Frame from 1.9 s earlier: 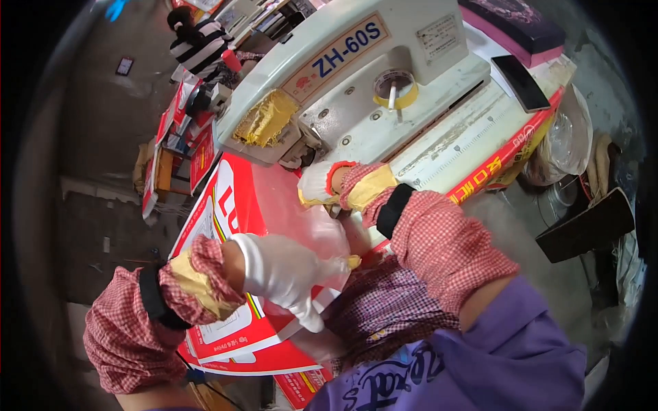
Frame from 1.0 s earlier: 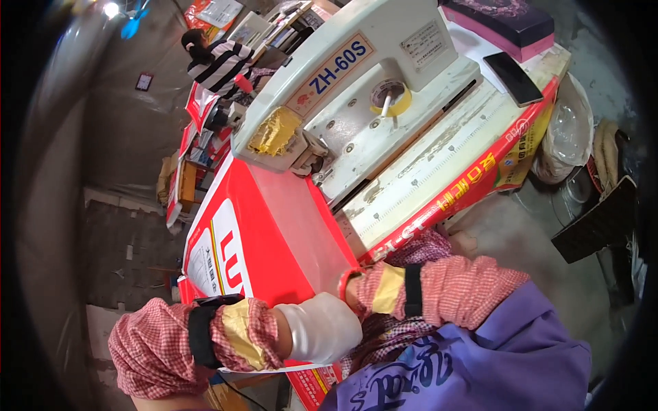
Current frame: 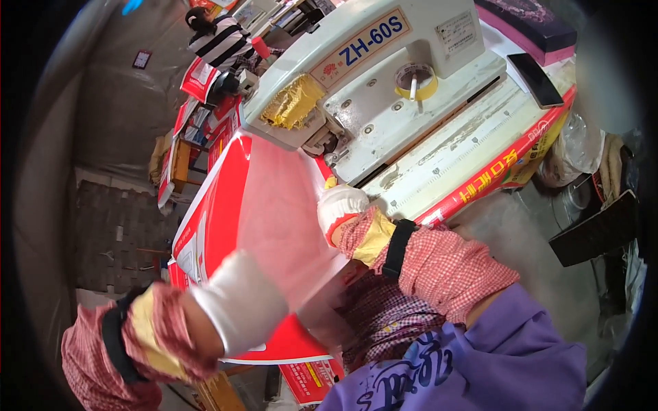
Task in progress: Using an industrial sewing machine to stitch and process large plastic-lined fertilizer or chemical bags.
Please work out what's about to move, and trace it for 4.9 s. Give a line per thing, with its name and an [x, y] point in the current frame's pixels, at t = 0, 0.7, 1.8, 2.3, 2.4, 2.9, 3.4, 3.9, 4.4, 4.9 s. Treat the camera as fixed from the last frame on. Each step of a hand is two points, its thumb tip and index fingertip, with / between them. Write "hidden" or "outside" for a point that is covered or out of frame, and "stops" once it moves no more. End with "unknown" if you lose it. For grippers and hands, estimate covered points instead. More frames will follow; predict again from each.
red LUXI fertilizer bag with plastic liner: [239, 221] [256, 207] [245, 229] [217, 180] [214, 175] [191, 197] [209, 275] [221, 364] [290, 396] [321, 361]
left hand: [261, 327]/[257, 320] [265, 320]/[255, 314] [344, 346]/[341, 340] [327, 191]/[325, 192] [307, 171]/[306, 171] [174, 284]/[174, 282] [234, 344]/[248, 330] outside/[267, 404] outside [365, 397]/[370, 399]
right hand: [331, 206]/[332, 185] [329, 215]/[334, 201] [351, 210]/[353, 209] [327, 182]/[321, 171] [320, 192]/[320, 183] [287, 209]/[280, 194] [277, 345]/[282, 337] [309, 242]/[303, 247] [310, 337]/[318, 328] [337, 340]/[339, 338]

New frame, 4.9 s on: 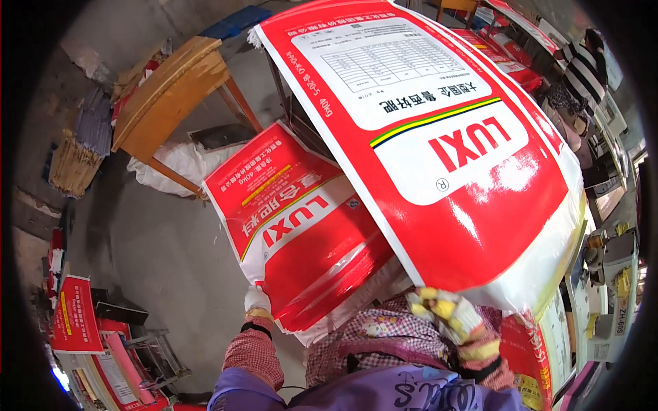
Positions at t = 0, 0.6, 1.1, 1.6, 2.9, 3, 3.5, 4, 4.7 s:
red LUXI fertilizer bag with plastic liner: [293, 216] [299, 233] [283, 218] stops
red LUXI fertilizer bag with plastic liner: [437, 134] [437, 134] [462, 139] [469, 139] [476, 118] [465, 136] [456, 138] [470, 132] [492, 164]
left hand: [258, 286]/[256, 290] [279, 243]/[268, 232] [440, 310]/[449, 296] [466, 291]/[465, 287] [552, 248]/[552, 245] [593, 186]/[598, 180] [557, 167]/[557, 167] [604, 113]/[601, 111] [628, 145]/[624, 138]
right hand: [434, 300]/[422, 292] [454, 315]/[444, 304] [456, 299]/[455, 296] [465, 290]/[455, 292] [549, 168]/[544, 168] [559, 168]/[554, 166] [546, 174]/[523, 165] [479, 219]/[474, 197] [552, 291]/[560, 283]

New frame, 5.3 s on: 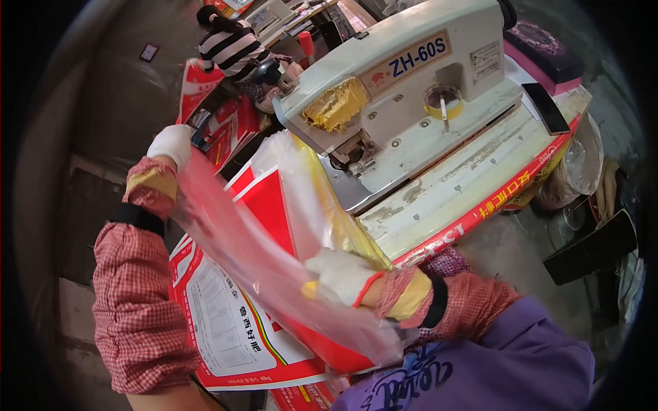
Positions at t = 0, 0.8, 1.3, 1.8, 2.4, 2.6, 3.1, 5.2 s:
red LUXI fertilizer bag with plastic liner: [262, 283] [331, 268] [329, 272] [311, 236] [305, 205] [300, 251] [283, 238] [288, 230]
left hand: [184, 141]/[185, 139] [326, 164]/[331, 154] [326, 181]/[326, 177] [277, 114]/[279, 108] [384, 286]/[390, 281] [354, 265]/[351, 261] [325, 368]/[322, 358] [395, 327]/[392, 320]
right hand: [314, 284]/[318, 278] [432, 283]/[427, 270] [443, 303]/[447, 300] [367, 213]/[361, 204] [362, 199]/[359, 194] [357, 200]/[354, 198] [341, 217]/[342, 216] [336, 216]/[346, 210]

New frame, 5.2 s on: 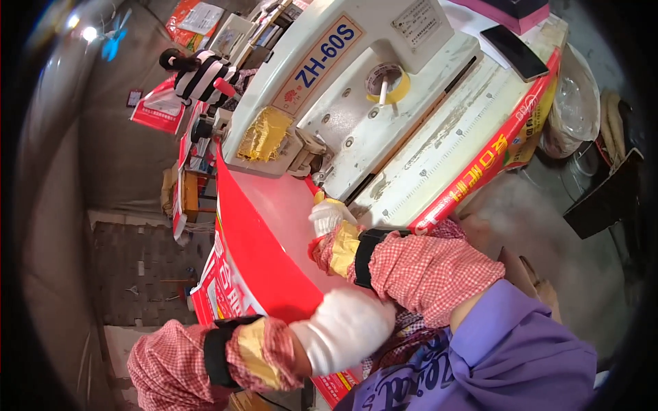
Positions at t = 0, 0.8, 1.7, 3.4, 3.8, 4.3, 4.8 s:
red LUXI fertilizer bag with plastic liner: [262, 257] [258, 256] [219, 237] [324, 399] [361, 369] [355, 375] [369, 379]
left hand: [364, 333]/[361, 326] [356, 347]/[354, 338] [228, 300]/[227, 300] outside [417, 397]/[422, 396] [412, 400]/[418, 399] [398, 401]/[404, 394]
right hand: [314, 228]/[323, 219] [334, 211]/[338, 208] [302, 227]/[295, 210] [327, 360]/[333, 360] [358, 319]/[360, 320] [346, 341]/[348, 341] [342, 335]/[346, 334]

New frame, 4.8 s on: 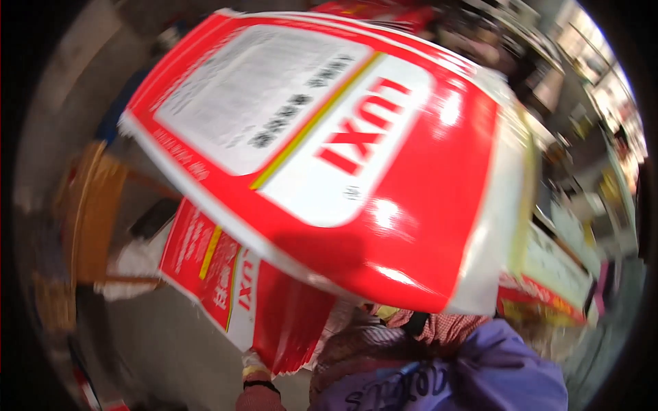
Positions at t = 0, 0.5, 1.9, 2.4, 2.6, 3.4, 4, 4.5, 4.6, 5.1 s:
red LUXI fertilizer bag with plastic liner: [319, 134] [386, 142] [363, 126] [368, 106] [395, 113] [378, 118] [369, 122] [347, 130] [344, 130] [351, 137]
left hand: [252, 342]/[260, 339] [311, 286]/[305, 270] [403, 384]/[401, 382] [516, 163]/[542, 125] [503, 219]/[502, 199] [514, 184]/[546, 161] [520, 130]/[526, 126] [529, 126]/[526, 119] [533, 126]/[527, 114] [515, 141]/[535, 131]
right hand: [369, 267]/[364, 266] [455, 302]/[440, 304] [504, 106]/[498, 106] [442, 175]/[445, 156] [458, 219]/[443, 183] [418, 221]/[409, 189] [461, 208]/[452, 179] [468, 130]/[456, 118] [477, 128]/[467, 109] [438, 182]/[429, 155]

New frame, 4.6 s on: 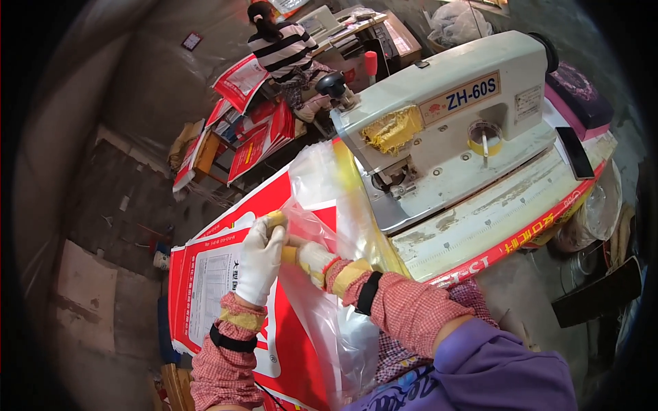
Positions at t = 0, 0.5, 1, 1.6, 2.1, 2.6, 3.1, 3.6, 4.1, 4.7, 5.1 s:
red LUXI fertilizer bag with plastic liner: [252, 303] [255, 305] [271, 299] [258, 276] [313, 288] [323, 288] [338, 303] [359, 295] [349, 309] [348, 260] [341, 285]
left hand: [281, 229]/[281, 218] [308, 226]/[307, 206] [272, 199]/[273, 199] [196, 91]/[196, 86] [253, 111]/[253, 111] [276, 114]/[272, 115] [336, 163]/[336, 160] [357, 175]/[361, 169] [359, 199]/[357, 199] [318, 125]/[318, 119] [411, 244]/[416, 231]
right hand: [284, 249]/[274, 244] [289, 301]/[281, 288] [303, 276]/[304, 271] [298, 375]/[289, 369] [391, 271]/[402, 236] [386, 289]/[392, 275] [395, 321]/[393, 314] [454, 309]/[451, 304] [457, 339]/[460, 337] [411, 248]/[411, 245] [396, 229]/[398, 228]

